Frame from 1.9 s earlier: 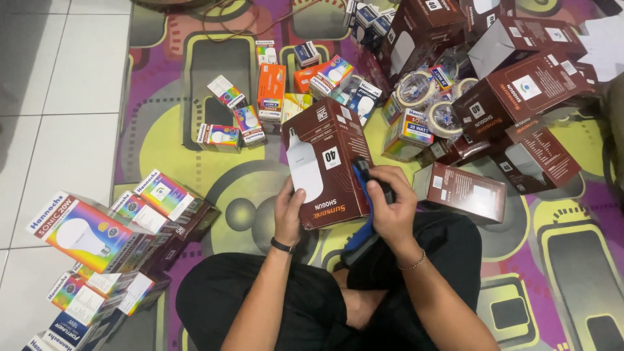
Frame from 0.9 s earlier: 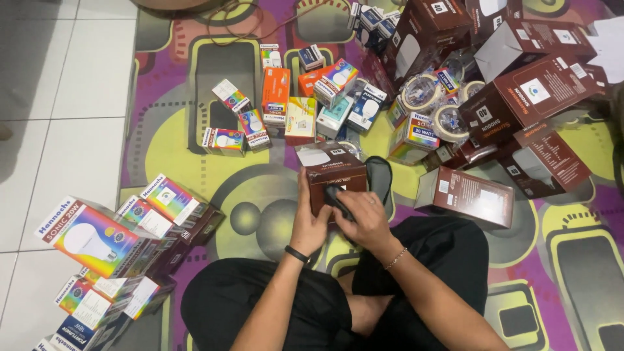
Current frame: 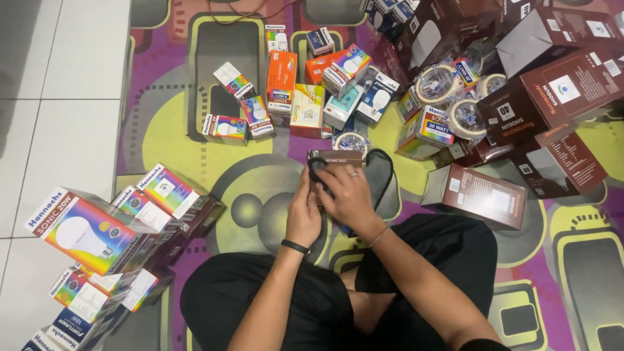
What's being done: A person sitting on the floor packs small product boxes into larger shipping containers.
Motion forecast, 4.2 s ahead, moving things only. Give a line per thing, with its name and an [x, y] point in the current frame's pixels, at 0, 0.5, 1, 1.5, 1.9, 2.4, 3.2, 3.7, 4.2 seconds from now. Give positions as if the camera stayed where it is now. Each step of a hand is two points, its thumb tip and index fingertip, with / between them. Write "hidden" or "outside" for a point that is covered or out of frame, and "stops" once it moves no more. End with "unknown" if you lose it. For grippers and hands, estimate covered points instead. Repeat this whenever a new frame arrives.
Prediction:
maroon Sunsonic Shogun bulb box: [334, 175] [338, 186] [334, 179] [335, 178] [332, 189] [336, 202] [331, 197] [333, 201] [332, 202]
blue and black cloth: [359, 179] [355, 207] [366, 174] [353, 171] [361, 178] [357, 218] [347, 219] stops
left hand: [310, 193]/[308, 165] [325, 198]/[308, 176] [316, 192]/[313, 164] [317, 190]/[315, 164] [324, 194]/[319, 168] [328, 216]/[313, 181] [338, 220]/[321, 186] [340, 222]/[323, 187] [329, 217]/[313, 178]
right hand: [318, 184]/[317, 173] [360, 170]/[363, 162] [322, 191]/[318, 179] [326, 187]/[322, 167] [324, 178]/[321, 160] [343, 167]/[345, 166] [331, 201]/[327, 193] [326, 190]/[321, 179] [319, 178]/[317, 175]

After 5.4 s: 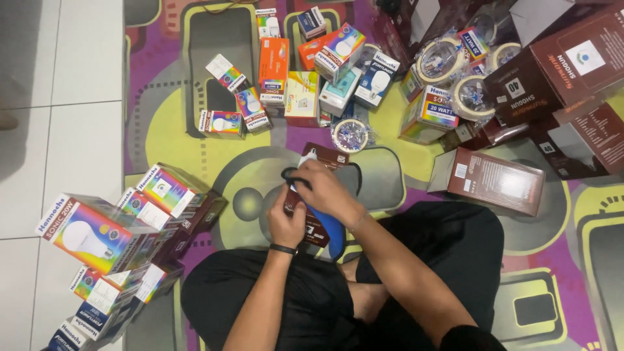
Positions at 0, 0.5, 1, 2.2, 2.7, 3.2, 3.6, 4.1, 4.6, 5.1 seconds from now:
maroon Sunsonic Shogun bulb box: [317, 195] [318, 200] [325, 184] [323, 167] [327, 165] [320, 164] [327, 169] [317, 168] [324, 171] [326, 168]
blue and black cloth: [325, 216] [335, 207] [351, 222] [337, 195] [333, 197] [325, 201] [327, 203] [314, 207] [323, 202] [325, 203]
left hand: [303, 202]/[289, 182] [301, 202]/[294, 180] [312, 199]/[298, 168] [329, 196]/[309, 159] [325, 201]/[300, 163] [316, 202]/[290, 163] [321, 206]/[297, 164] [315, 197]/[286, 162] [313, 205]/[293, 162] [317, 204]/[295, 161]
right hand: [297, 184]/[290, 178] [302, 174]/[296, 169] [354, 163]/[348, 160] [334, 152]/[333, 144] [325, 171]/[323, 165] [313, 177]/[312, 170] [314, 178]/[310, 171] [298, 183]/[299, 177] [314, 174]/[313, 168] [312, 179]/[310, 171]

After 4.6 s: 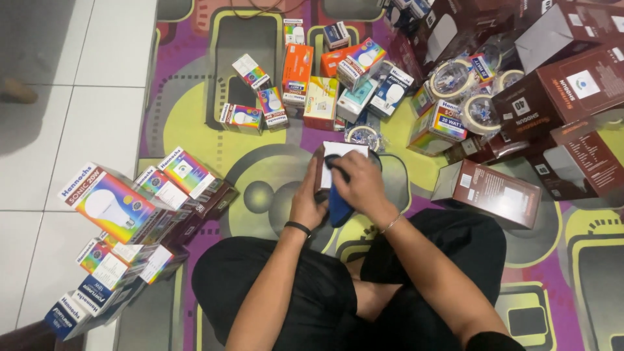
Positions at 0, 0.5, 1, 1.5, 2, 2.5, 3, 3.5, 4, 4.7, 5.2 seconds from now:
maroon Sunsonic Shogun bulb box: [342, 169] [343, 166] [351, 169] [338, 186] [334, 187] [335, 163] [330, 165] [330, 162] stops
blue and black cloth: [338, 197] [341, 198] [348, 195] [348, 205] [348, 212] [348, 201] [340, 210] [338, 205] [338, 200] [344, 190] [346, 186]
left hand: [328, 201]/[314, 156] [331, 200]/[315, 156] [340, 204]/[329, 153] [331, 180]/[339, 167] [337, 189]/[321, 168] [336, 188]/[328, 166] [328, 214]/[317, 176] [326, 207]/[320, 175] stops
right hand: [333, 170]/[332, 164] [330, 174]/[329, 167] [342, 161]/[343, 154] [358, 159]/[361, 154] [349, 165]/[355, 165] [348, 166]/[352, 170] [326, 180]/[325, 175] [328, 180]/[326, 175] [334, 176]/[329, 169] [347, 150]/[344, 144] [345, 141]/[342, 133]

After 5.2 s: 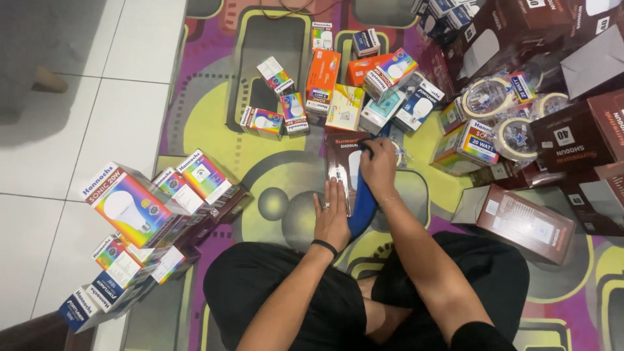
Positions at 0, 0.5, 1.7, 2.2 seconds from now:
blue and black cloth: [364, 199] [364, 201] [360, 230] [361, 212]
left hand: [338, 217]/[341, 182] [349, 220]/[342, 184] [346, 215]/[342, 184] [355, 196]/[322, 175]
right hand: [366, 151]/[365, 143] [360, 141]/[360, 135] [347, 194]/[345, 186] [378, 170]/[377, 167]

